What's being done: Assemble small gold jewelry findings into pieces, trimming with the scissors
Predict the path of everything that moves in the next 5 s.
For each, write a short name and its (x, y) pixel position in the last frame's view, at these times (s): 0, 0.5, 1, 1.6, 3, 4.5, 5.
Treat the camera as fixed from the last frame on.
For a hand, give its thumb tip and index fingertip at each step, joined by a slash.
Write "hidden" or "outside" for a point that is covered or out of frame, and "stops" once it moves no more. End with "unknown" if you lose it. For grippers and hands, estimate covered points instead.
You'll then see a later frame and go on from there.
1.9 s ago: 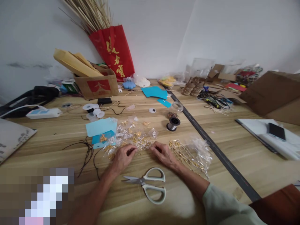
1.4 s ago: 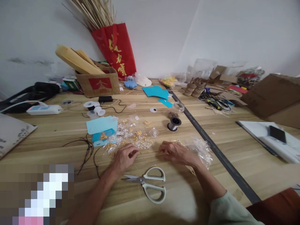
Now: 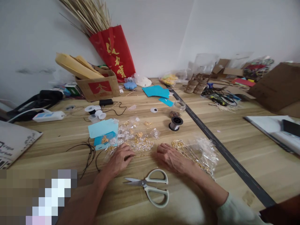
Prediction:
left hand: (133, 155)/(136, 157) (133, 156)/(134, 159) (133, 157)/(133, 159) (133, 156)/(133, 158) (141, 160)/(146, 157) (170, 179)/(175, 158) (172, 176)/(167, 152)
right hand: (161, 158)/(159, 161) (158, 161)/(156, 160) (155, 159)/(157, 160) (147, 161)/(149, 163) (154, 176)/(152, 159) (158, 161)/(155, 143) (159, 157)/(157, 138)

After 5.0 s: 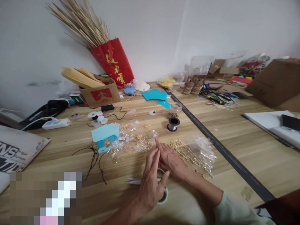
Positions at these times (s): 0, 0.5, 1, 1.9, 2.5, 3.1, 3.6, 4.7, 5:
thin clear beading thread: hidden hidden hidden (164, 151) (146, 153) (149, 153) (150, 158) (150, 158) (162, 155)
left hand: (168, 172)/(162, 150) (173, 184)/(170, 159) (172, 185)/(170, 161) (157, 175)/(164, 176) (138, 158)/(142, 159) (137, 156)/(141, 157) (148, 160)/(152, 159) (137, 164)/(137, 169) (144, 170)/(146, 176)
right hand: (158, 157)/(155, 138) (159, 154)/(156, 136) (161, 153)/(156, 135) (173, 133)/(170, 128) (156, 151)/(155, 152) (164, 150)/(162, 153) (153, 159)/(153, 162) (164, 156)/(165, 160) (181, 140)/(181, 144)

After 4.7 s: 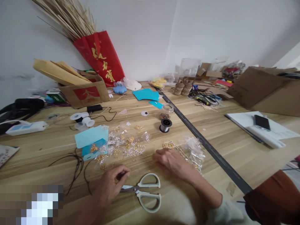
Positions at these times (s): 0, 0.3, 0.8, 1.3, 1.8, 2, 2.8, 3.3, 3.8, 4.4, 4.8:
thin clear beading thread: (142, 164) (155, 159) (147, 160) (145, 159) (138, 158) (134, 157) (134, 168) (138, 165) (138, 166) (140, 160) (143, 153)
left hand: (128, 172)/(129, 177) (137, 177)/(138, 184) (130, 169)/(131, 174) (129, 167)/(130, 170) (126, 164)/(126, 167) (124, 163)/(125, 166) (133, 170)/(135, 172) (132, 168)/(134, 170) (133, 167)/(134, 169) (137, 162)/(138, 165) (136, 158)/(138, 160)
right hand: (157, 160)/(158, 164) (173, 142)/(174, 146) (167, 155)/(167, 159) (166, 157)/(163, 160) (154, 156)/(153, 158) (145, 153)/(146, 154) (137, 174)/(133, 171) (145, 165)/(144, 170) (144, 170)/(138, 163) (143, 162)/(140, 164) (148, 153)/(146, 155)

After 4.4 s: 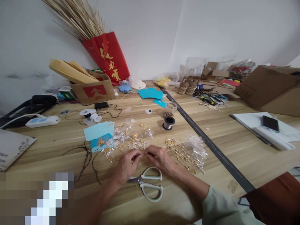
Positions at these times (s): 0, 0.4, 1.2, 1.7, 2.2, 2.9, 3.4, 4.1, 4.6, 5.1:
thin clear beading thread: (143, 154) (146, 147) (148, 150) (148, 150) (146, 152) stops
right hand: (146, 155)/(144, 157) (152, 147)/(150, 149) (149, 149)/(150, 151) (149, 149)/(150, 151) (148, 153)/(146, 153) (147, 155)/(146, 156) (147, 154)/(147, 156) stops

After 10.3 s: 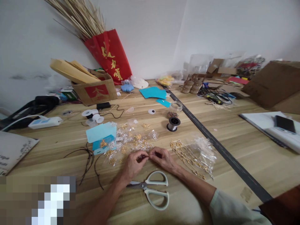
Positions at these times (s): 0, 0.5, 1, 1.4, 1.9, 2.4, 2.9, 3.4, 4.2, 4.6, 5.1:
left hand: (147, 158)/(149, 158) (147, 157)/(149, 158) (147, 157)/(148, 159) (147, 156)/(148, 158) (147, 156)/(149, 158) (146, 156)/(148, 158) (146, 157)/(149, 158) (140, 150)/(141, 149) (141, 157)/(141, 162) (136, 158)/(137, 164) (138, 151)/(141, 151)

